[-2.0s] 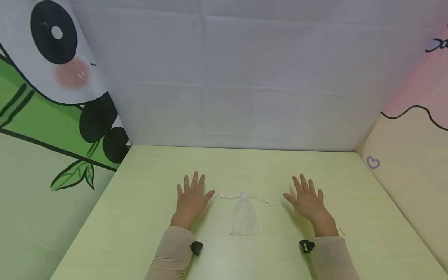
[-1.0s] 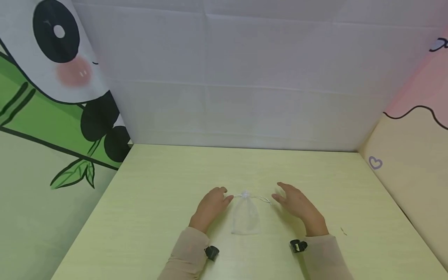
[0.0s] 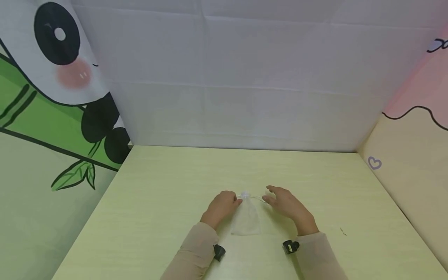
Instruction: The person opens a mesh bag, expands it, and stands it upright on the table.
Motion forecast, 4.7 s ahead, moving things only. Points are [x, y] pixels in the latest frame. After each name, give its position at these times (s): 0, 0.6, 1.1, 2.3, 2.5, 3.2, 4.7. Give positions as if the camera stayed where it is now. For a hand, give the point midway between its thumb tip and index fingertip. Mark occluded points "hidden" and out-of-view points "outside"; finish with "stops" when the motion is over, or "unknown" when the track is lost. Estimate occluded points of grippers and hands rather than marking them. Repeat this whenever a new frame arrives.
left hand: [232, 203] [235, 202] [235, 202] [243, 200] [242, 199] [238, 195] [235, 193]
right hand: [259, 191] [254, 192] [250, 193] [253, 192] [254, 191] [259, 192] [260, 197]

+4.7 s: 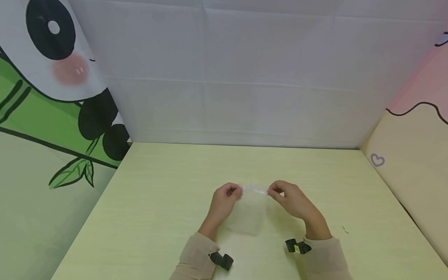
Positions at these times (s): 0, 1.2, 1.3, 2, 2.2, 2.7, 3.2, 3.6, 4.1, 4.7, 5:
white mesh drawstring bag: [249, 210] [252, 204] [251, 207] [252, 203] [253, 205] [254, 202] [255, 188] [254, 183] [255, 192] [255, 197] [258, 198]
left hand: [236, 189] [236, 186] [235, 185] [238, 186] [236, 185] [235, 185] [234, 180] [240, 184] [239, 188] [239, 186] [241, 177]
right hand: [262, 193] [265, 194] [265, 194] [265, 186] [265, 184] [261, 188] [266, 183] [263, 185] [260, 190] [260, 185] [262, 182]

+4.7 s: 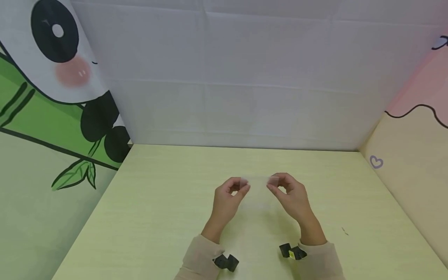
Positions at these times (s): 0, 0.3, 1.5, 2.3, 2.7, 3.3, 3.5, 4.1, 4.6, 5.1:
white mesh drawstring bag: [258, 194] [260, 196] [262, 203] [261, 206] [264, 201] [264, 204] [263, 204] [262, 209] [274, 205] [267, 205]
left hand: [242, 184] [244, 175] [245, 180] [246, 180] [250, 180] [250, 181] [248, 181] [245, 183] [250, 185] [246, 180]

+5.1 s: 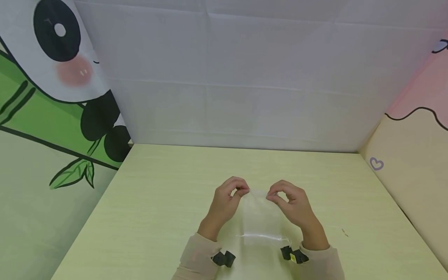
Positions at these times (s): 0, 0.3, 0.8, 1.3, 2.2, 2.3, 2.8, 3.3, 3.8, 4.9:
white mesh drawstring bag: [262, 218] [265, 220] [269, 218] [271, 220] [272, 219] [268, 219] [264, 217] [264, 221] [264, 223] [253, 221]
left hand: [242, 190] [242, 192] [247, 194] [252, 199] [249, 194] [249, 194] [250, 196] [252, 199] [251, 201] [247, 203]

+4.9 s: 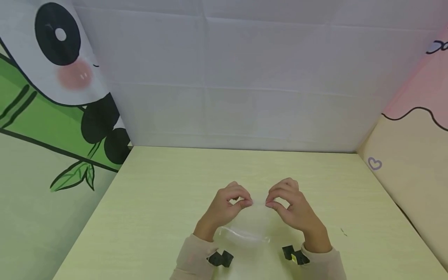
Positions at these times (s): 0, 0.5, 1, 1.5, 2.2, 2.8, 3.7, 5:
white mesh drawstring bag: [252, 221] [257, 223] [256, 224] [252, 223] [253, 224] [254, 220] [257, 221] [260, 230]

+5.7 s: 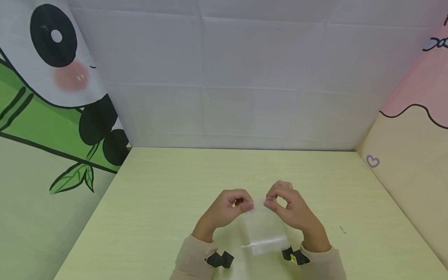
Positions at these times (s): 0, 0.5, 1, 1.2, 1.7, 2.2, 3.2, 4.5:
white mesh drawstring bag: [264, 226] [258, 223] [251, 212] [250, 208] [254, 187] [256, 180] [251, 187] [253, 195]
left hand: [246, 205] [239, 201] [236, 187] [234, 184] [233, 183] [237, 184] [234, 188] [236, 189]
right hand: [260, 204] [257, 201] [258, 191] [257, 194] [260, 187] [260, 188] [257, 187] [257, 192]

